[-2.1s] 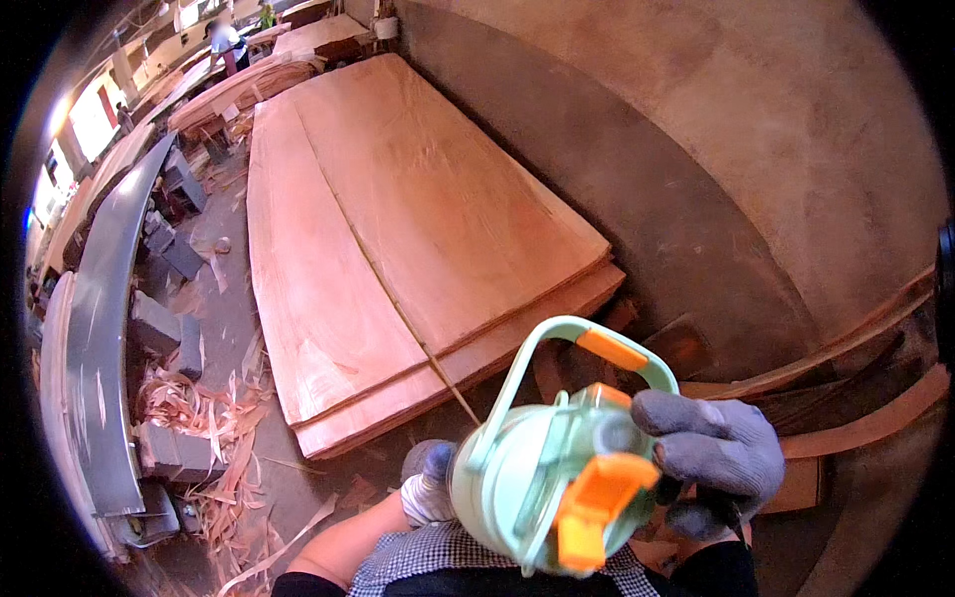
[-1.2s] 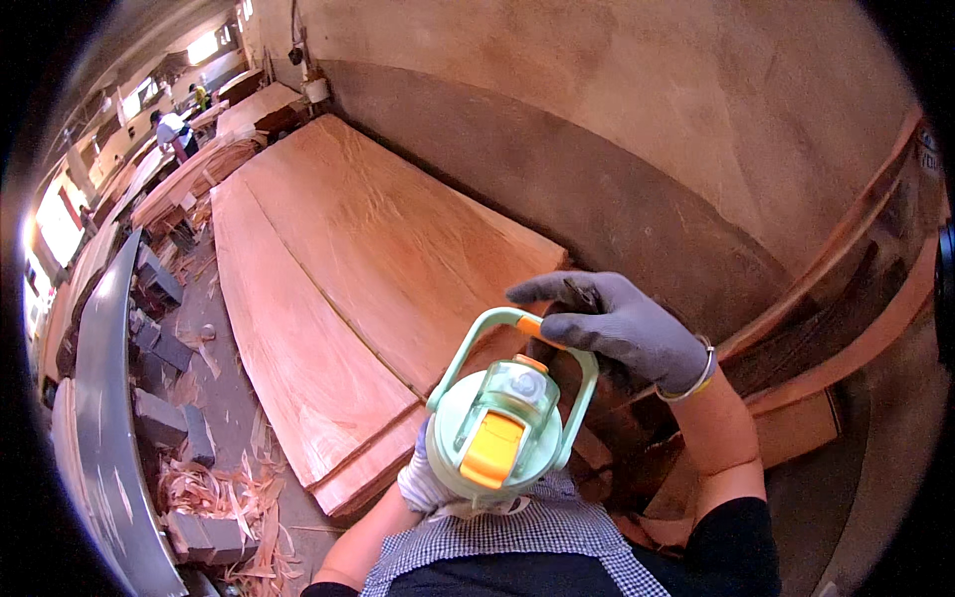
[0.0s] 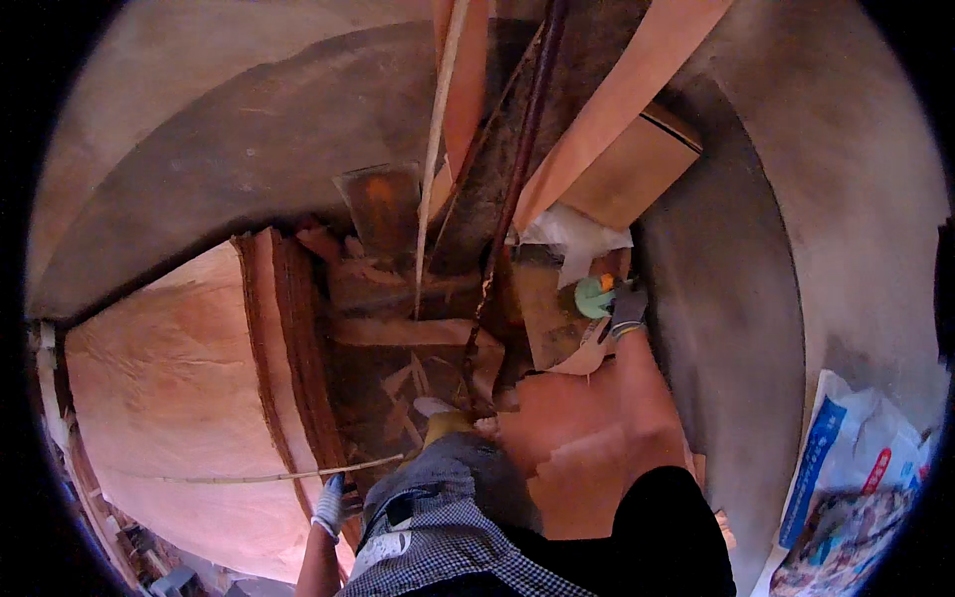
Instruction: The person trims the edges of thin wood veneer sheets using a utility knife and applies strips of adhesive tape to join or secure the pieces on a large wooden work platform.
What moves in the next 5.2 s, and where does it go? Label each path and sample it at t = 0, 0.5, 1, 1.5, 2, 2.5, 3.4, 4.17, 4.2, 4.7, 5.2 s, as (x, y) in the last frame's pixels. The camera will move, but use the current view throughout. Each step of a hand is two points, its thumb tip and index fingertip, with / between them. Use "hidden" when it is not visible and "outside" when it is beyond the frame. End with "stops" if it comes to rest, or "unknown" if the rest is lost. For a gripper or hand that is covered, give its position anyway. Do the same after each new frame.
mint green water bottle with orange cap: (595, 296) (622, 269) (622, 269) (622, 269) hidden hidden hidden hidden hidden hidden hidden
long thin bamboo stick: (251, 479) (251, 479) (251, 479) (251, 479) (248, 502) (205, 570) outside hidden hidden hidden hidden
left hand: (337, 475)/(346, 476) (342, 487)/(346, 488) (364, 494)/(366, 490) (392, 522)/(393, 520) (466, 591)/(470, 587) (437, 592)/(440, 585) outside outside outside outside outside
right hand: (618, 276)/(628, 275) (648, 264)/(656, 267) (624, 316)/(630, 315) (441, 393)/(441, 392) (389, 452)/(390, 445) (300, 550)/(281, 538) outside outside outside outside outside

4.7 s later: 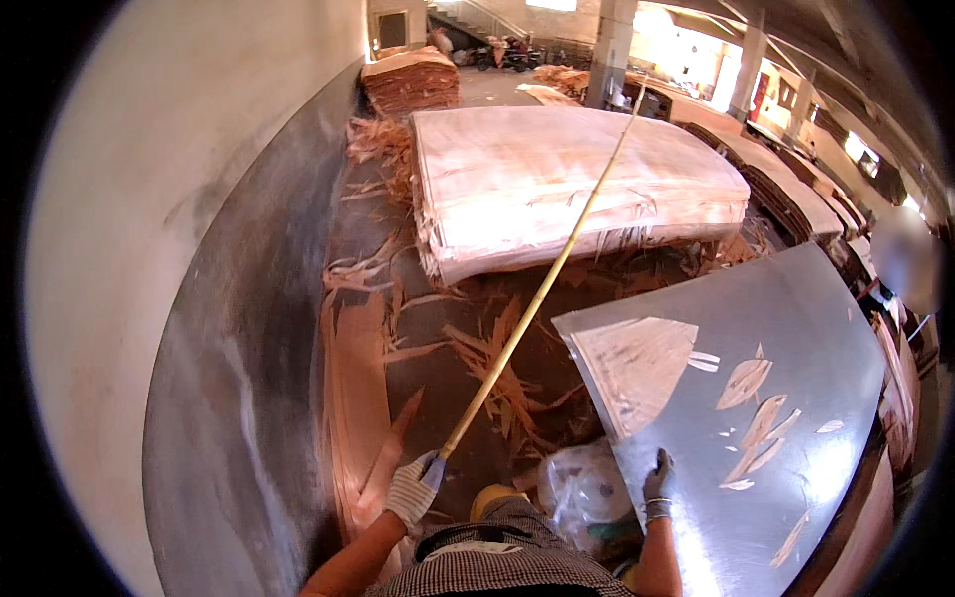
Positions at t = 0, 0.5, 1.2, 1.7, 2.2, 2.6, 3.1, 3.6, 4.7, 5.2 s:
long thin bamboo stick: (552, 273) (500, 163) (454, 139) (483, 130) (494, 129) (530, 84) (418, 148) (411, 142) stops
large pale veneer sheet: (575, 157) (575, 157) (575, 157) (575, 157) (501, 127) (488, 116) (496, 144) (505, 140) (497, 135) (499, 143)
small ragged veneer offcut: (637, 366) (586, 298) hidden hidden hidden hidden hidden hidden hidden hidden
small dark utility knife: hidden hidden (467, 228) (453, 212) (437, 159) hidden hidden hidden hidden (405, 222)
left hand: (439, 465)/(438, 460) (368, 318)/(370, 321) (381, 173)/(382, 178) (417, 155)/(420, 157) (454, 149)/(454, 157) (444, 121)/(446, 128) (435, 135)/(435, 141) (433, 138)/(440, 130) (463, 145)/(456, 147) (465, 152)/(464, 163)
right hand: (656, 472)/(659, 451) (542, 341)/(549, 336) (458, 226)/(460, 228) (445, 208)/(447, 213) (437, 158)/(441, 160) (410, 172)/(413, 173) (411, 178)/(418, 178) (433, 218)/(441, 224) (428, 196)/(441, 194) (427, 220)/(429, 221)

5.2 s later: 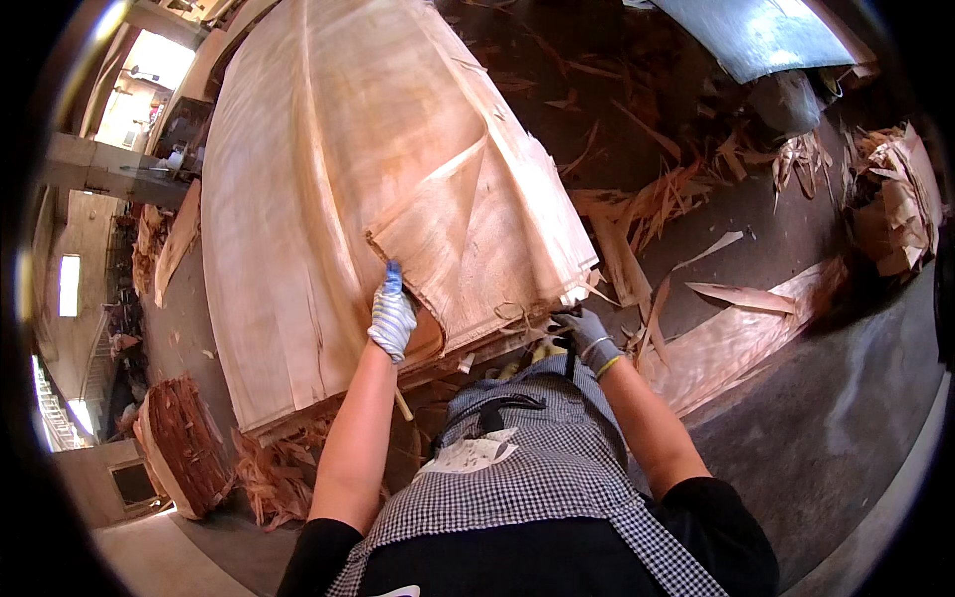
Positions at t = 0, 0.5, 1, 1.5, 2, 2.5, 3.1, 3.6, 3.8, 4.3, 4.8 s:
large pale veneer sheet: (366, 179) (358, 177) (353, 182) (315, 206) (346, 183) (357, 188) (358, 190) (359, 185) (362, 185) (388, 167) (370, 182)
small dark utility knife: (570, 355) (513, 301) (536, 320) (557, 337) hidden hidden hidden hidden hidden hidden hidden
left hand: (390, 260)/(409, 263) (371, 270)/(385, 275) (431, 293)/(429, 293) (235, 313)/(238, 305) (296, 298)/(296, 289) (310, 293)/(310, 286) (317, 298)/(318, 291) (324, 296)/(322, 290) (326, 297)/(325, 291) (353, 279)/(350, 270) (347, 297)/(348, 290)
right hand: (556, 312)/(552, 311) (509, 310)/(504, 297) (451, 311)/(437, 292) (558, 299)/(553, 290) (510, 286)/(510, 263) (512, 298)/(507, 286) (559, 284)/(560, 279) (522, 282)/(522, 275) (556, 281)/(553, 275) (517, 264)/(517, 254) (517, 280)/(524, 264)

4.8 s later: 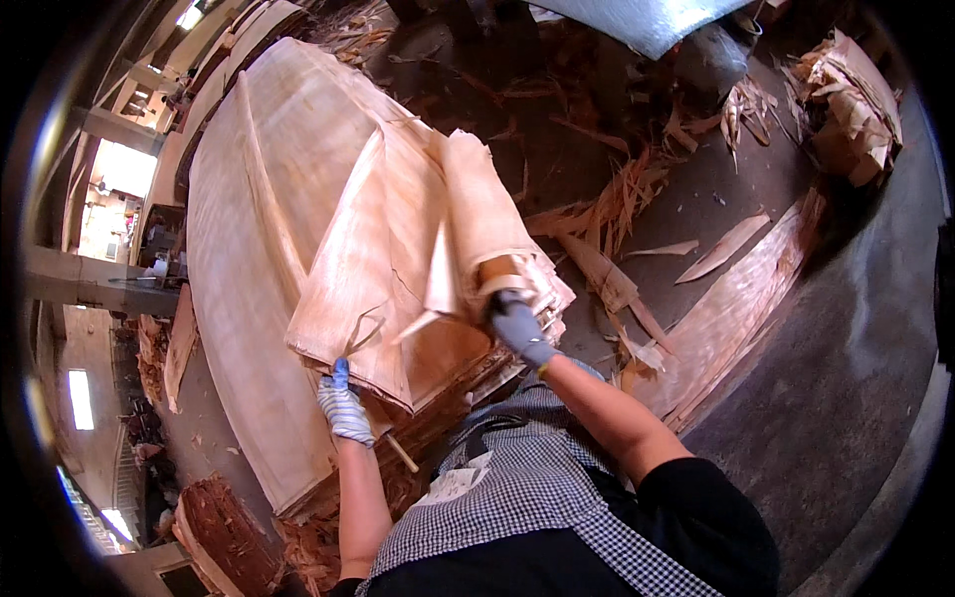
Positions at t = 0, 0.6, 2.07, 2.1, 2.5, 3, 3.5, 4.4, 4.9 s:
large pale veneer sheet: (343, 254) (333, 256) (280, 326) (278, 323) (298, 269) (449, 94) (531, 9) outside (567, 9)
small dark utility knife: hidden hidden (489, 395) (494, 392) (639, 345) (783, 189) hidden hidden hidden
left hand: (341, 362)/(342, 356) (453, 382)/(447, 364) (282, 498)/(287, 474) (288, 496)/(290, 477) (331, 481)/(330, 462) (458, 278)/(464, 270) (591, 118)/(594, 124) (680, 62)/(676, 69) (675, 71)/(667, 80)
right hand: (495, 312)/(499, 296) (552, 348)/(545, 340) (446, 347)/(453, 351) (450, 342)/(457, 345) (611, 284)/(621, 287) (762, 142)/(768, 146) (790, 46)/(795, 48) (755, 11)/(759, 11) (740, 1)/(744, 2)

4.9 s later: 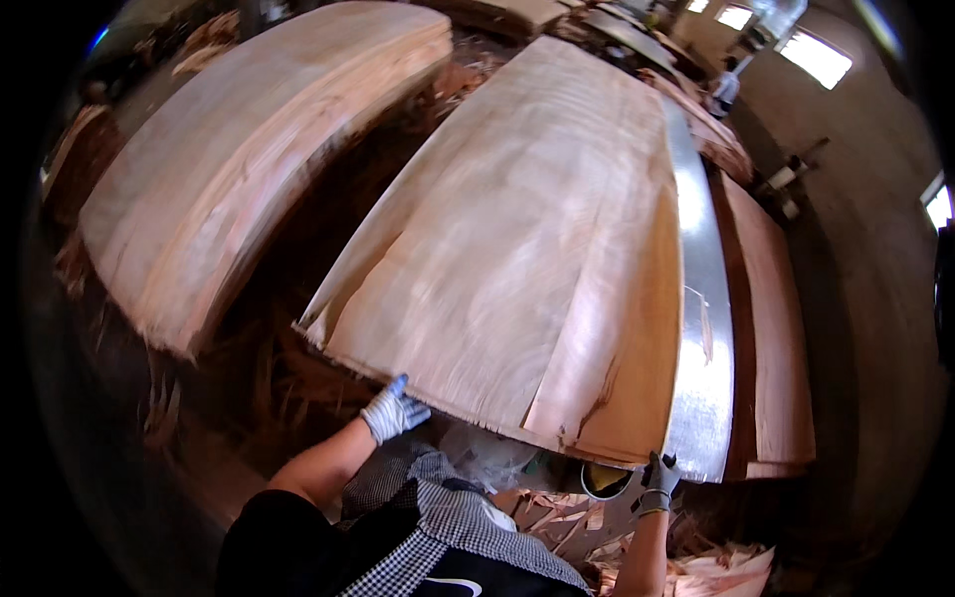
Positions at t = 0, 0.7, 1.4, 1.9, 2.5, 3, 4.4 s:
long thin bamboo stick: hidden (624, 485) (703, 429) (715, 393) (655, 339) (664, 355) (664, 355)
large pale veneer sheet: (515, 246) (554, 244) (599, 253) (622, 295) (598, 311) (636, 311) (636, 311)
left hand: (409, 389)/(417, 386) (423, 371)/(426, 380) (411, 371)/(412, 374) (423, 361)/(425, 367) (429, 370)/(429, 376) (421, 364)/(426, 375) (652, 583)/(663, 567)
right hand: (653, 453)/(656, 460) (584, 542)/(584, 544) (659, 529)/(659, 534) (643, 536)/(642, 541) (619, 480)/(623, 478) (571, 576)/(567, 582) outside

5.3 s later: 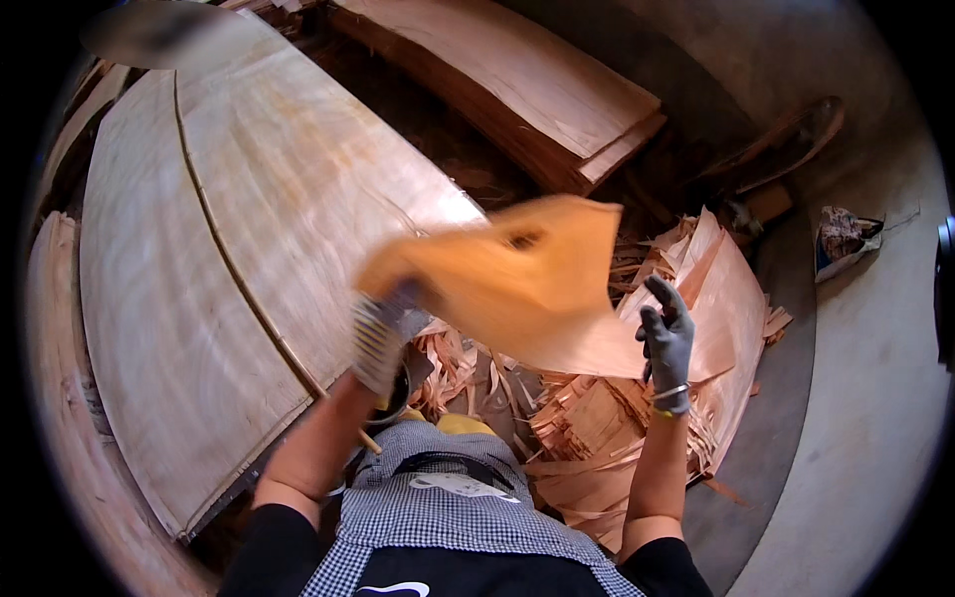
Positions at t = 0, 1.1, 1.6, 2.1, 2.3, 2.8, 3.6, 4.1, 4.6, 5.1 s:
long reddish veneer strip: (515, 284) (298, 181) (284, 201) (318, 222) (323, 208) (368, 177) (399, 161) (372, 165) (364, 148) (364, 148)
small dark utility knife: hidden hidden hidden hidden (442, 276) (486, 251) (494, 241) (441, 245) (412, 260) (399, 201)
left hand: (407, 286)/(412, 274) (376, 273)/(367, 268) (295, 225)/(257, 248) (291, 279)/(273, 265) (296, 276)/(280, 260) (330, 228)/(304, 209) (333, 214)/(310, 192) (365, 199)/(372, 185) (387, 205)/(381, 183) (395, 213)/(383, 177)
right hand: (643, 306)/(655, 283) (373, 199)/(379, 198) (512, 247)/(507, 236) (464, 273)/(475, 260) (440, 284)/(445, 278) (480, 259)/(482, 257) (488, 241)/(496, 241) (438, 252)/(449, 257) (420, 271)/(427, 269) (411, 206)/(415, 204)

